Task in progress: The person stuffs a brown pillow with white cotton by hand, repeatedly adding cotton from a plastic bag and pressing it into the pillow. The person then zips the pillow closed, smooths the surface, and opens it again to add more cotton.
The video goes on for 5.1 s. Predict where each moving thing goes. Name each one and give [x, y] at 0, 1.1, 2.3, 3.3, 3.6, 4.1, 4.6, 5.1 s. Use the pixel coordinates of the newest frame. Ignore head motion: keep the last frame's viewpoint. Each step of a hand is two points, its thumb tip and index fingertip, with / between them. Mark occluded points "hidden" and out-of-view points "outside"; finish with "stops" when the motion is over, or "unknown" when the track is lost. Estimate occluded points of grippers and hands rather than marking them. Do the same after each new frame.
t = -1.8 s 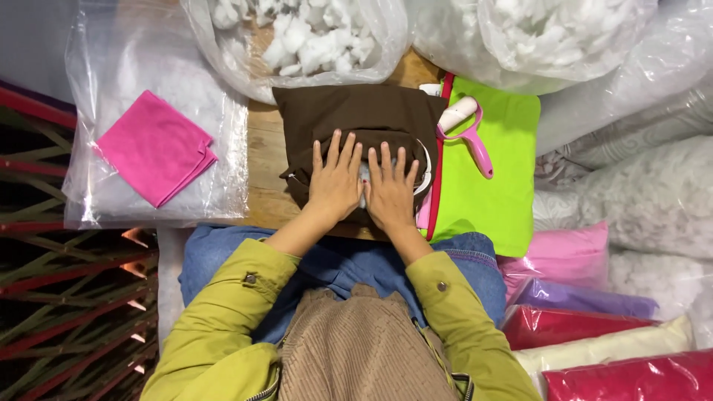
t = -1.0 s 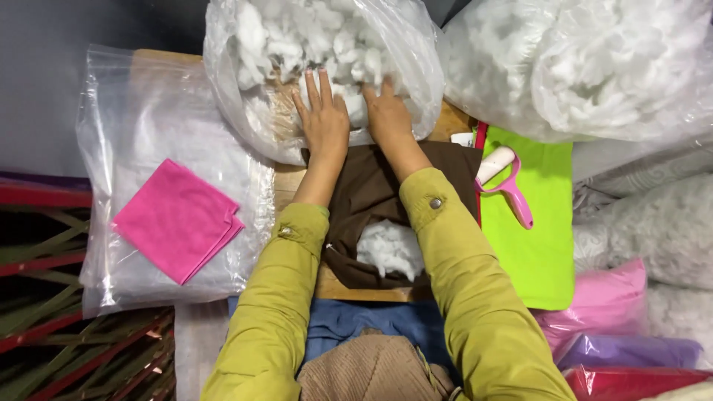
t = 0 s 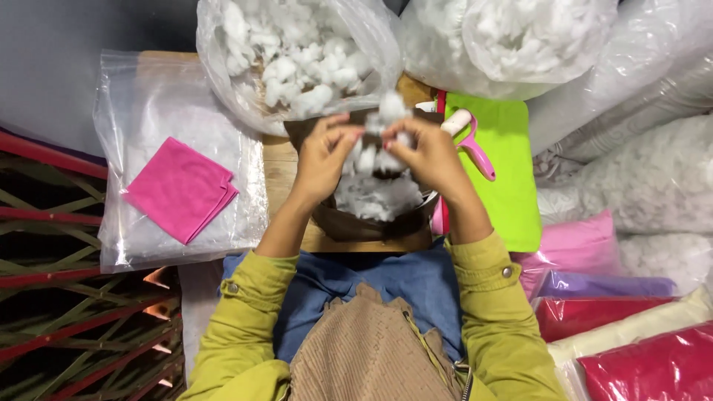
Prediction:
small white cotton clump: [377, 136] [378, 175] hidden hidden hidden hidden hidden hidden
left hand: [353, 135]/[362, 130] [358, 198]/[359, 186] [366, 204]/[364, 188] [377, 206]/[370, 183] [378, 196]/[375, 168] [379, 210]/[373, 180] [337, 178]/[339, 169] [324, 156]/[332, 145]
right hand: [389, 145]/[384, 134] [382, 208]/[373, 160] [397, 199]/[388, 166] [400, 190]/[395, 182] [392, 208]/[386, 166] [388, 197]/[372, 161] [422, 170]/[423, 153] [441, 142]/[441, 134]

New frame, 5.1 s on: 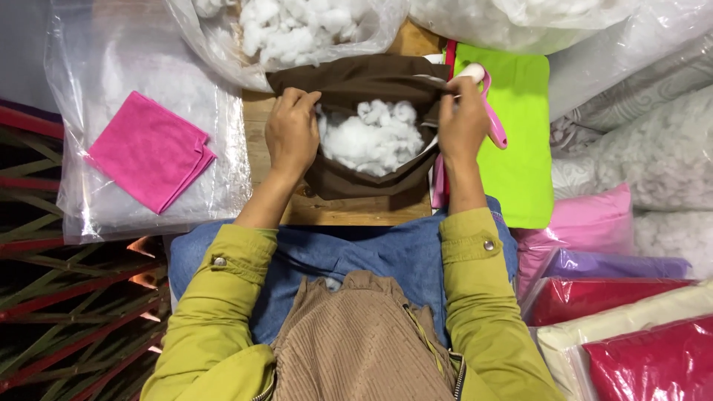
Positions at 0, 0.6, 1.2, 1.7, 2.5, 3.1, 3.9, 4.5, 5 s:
brown pillow: [363, 126] [362, 127] [367, 136] stops
fluffy white cotton clump: hidden hidden hidden outside [354, 28] [382, 138] [405, 127] [368, 144] [373, 148]
left hand: [310, 115]/[319, 103] [358, 146]/[359, 112] [359, 155]/[358, 135] [310, 30]/[313, 5] [323, 34]/[327, 30] [363, 170]/[370, 154] [342, 155]/[345, 145] [353, 170]/[356, 149] [363, 172]/[366, 149]
right hand: [447, 100]/[448, 90] [371, 137]/[374, 103] [384, 142]/[394, 117] [343, 27]/outside [374, 48]/[373, 41] [392, 163]/[396, 108] [420, 136]/[432, 108] [378, 176]/[374, 116] [373, 180]/[378, 111]

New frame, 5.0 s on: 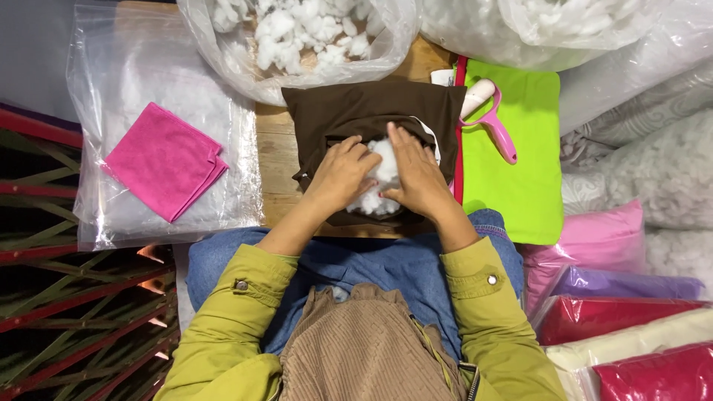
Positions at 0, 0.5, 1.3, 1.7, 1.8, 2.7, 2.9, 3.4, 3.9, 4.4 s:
fluffy white cotton clump: [382, 159] [396, 150] [379, 160] hidden hidden hidden hidden hidden hidden hidden
left hand: [371, 182]/[375, 159] [336, 160]/[340, 154] [357, 188]/[372, 163] [362, 169]/[363, 169] [362, 171]/[363, 169] [370, 191]/[370, 145] [371, 196]/[365, 157] [367, 188]/[364, 152] [363, 191]/[360, 161] [369, 201]/[367, 152]
right hand: [381, 191]/[388, 123] [436, 149]/[430, 130] [389, 190]/[380, 141] [396, 180]/[388, 160] [393, 176]/[387, 160] [379, 204]/[376, 142] [384, 170]/[375, 143] [377, 193]/[376, 148] [379, 184]/[370, 153] [379, 197]/[371, 146]

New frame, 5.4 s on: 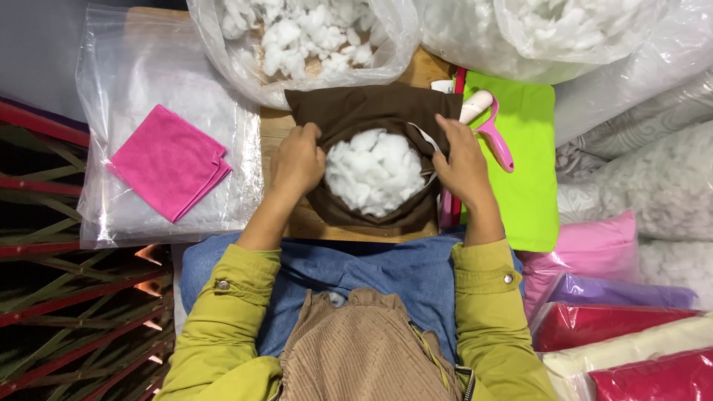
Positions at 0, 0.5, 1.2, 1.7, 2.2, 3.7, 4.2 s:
white cotton tuft: hidden [389, 157] [402, 154] [394, 147] [404, 136] hidden hidden
left hand: [317, 147]/[319, 134] [360, 165]/[361, 159] [384, 172]/[389, 132] [359, 137]/[360, 139] [375, 155]/[370, 146] [349, 206]/[367, 148] [366, 197]/[370, 152]
right hand: [436, 157]/[437, 120] [412, 166]/[405, 152] [419, 155]/[423, 135] [421, 154]/[421, 148] [403, 153]/[415, 140] [382, 212]/[371, 155] [384, 200]/[375, 151]

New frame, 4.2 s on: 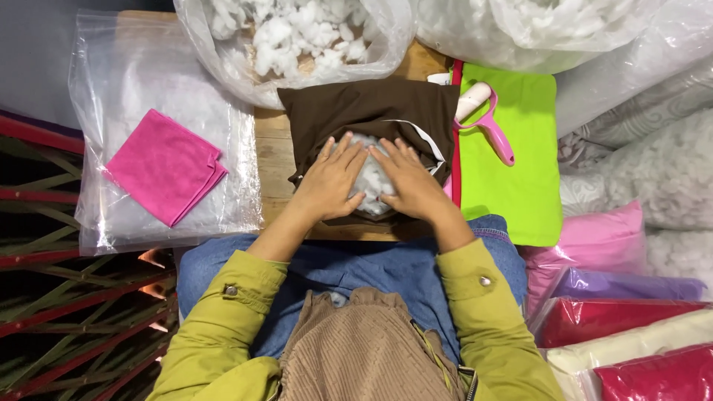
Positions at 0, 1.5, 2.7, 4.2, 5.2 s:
left hand: [363, 196]/[365, 151] [365, 183]/[360, 150] [332, 141]/[316, 117] [360, 198]/[363, 147] [374, 187]/[370, 151]
right hand: [382, 199]/[370, 149] [369, 167]/[372, 134] [416, 137]/[420, 119] [373, 164]/[372, 135] [375, 172]/[369, 139]

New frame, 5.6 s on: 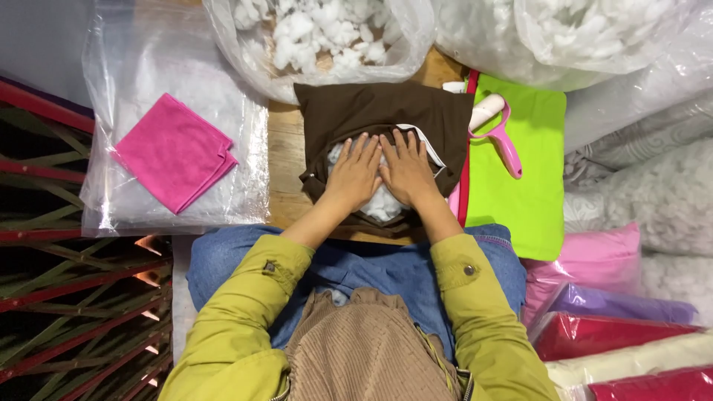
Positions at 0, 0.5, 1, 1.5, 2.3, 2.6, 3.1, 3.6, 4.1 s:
left hand: [383, 180]/[381, 147] [385, 183]/[385, 151] [374, 151]/[372, 128] [353, 146]/[348, 137] [383, 169]/[383, 145] [373, 186]/[376, 153] [378, 189]/[377, 160] [318, 173]/[311, 170] [321, 177]/[318, 166]
right hand: [384, 167]/[383, 137] [389, 163]/[390, 133] [410, 145]/[414, 115] [440, 165]/[446, 154] [431, 166]/[429, 158] [390, 170]/[396, 136] [384, 160]/[397, 130] [440, 172]/[444, 161] [473, 167]/[466, 144]

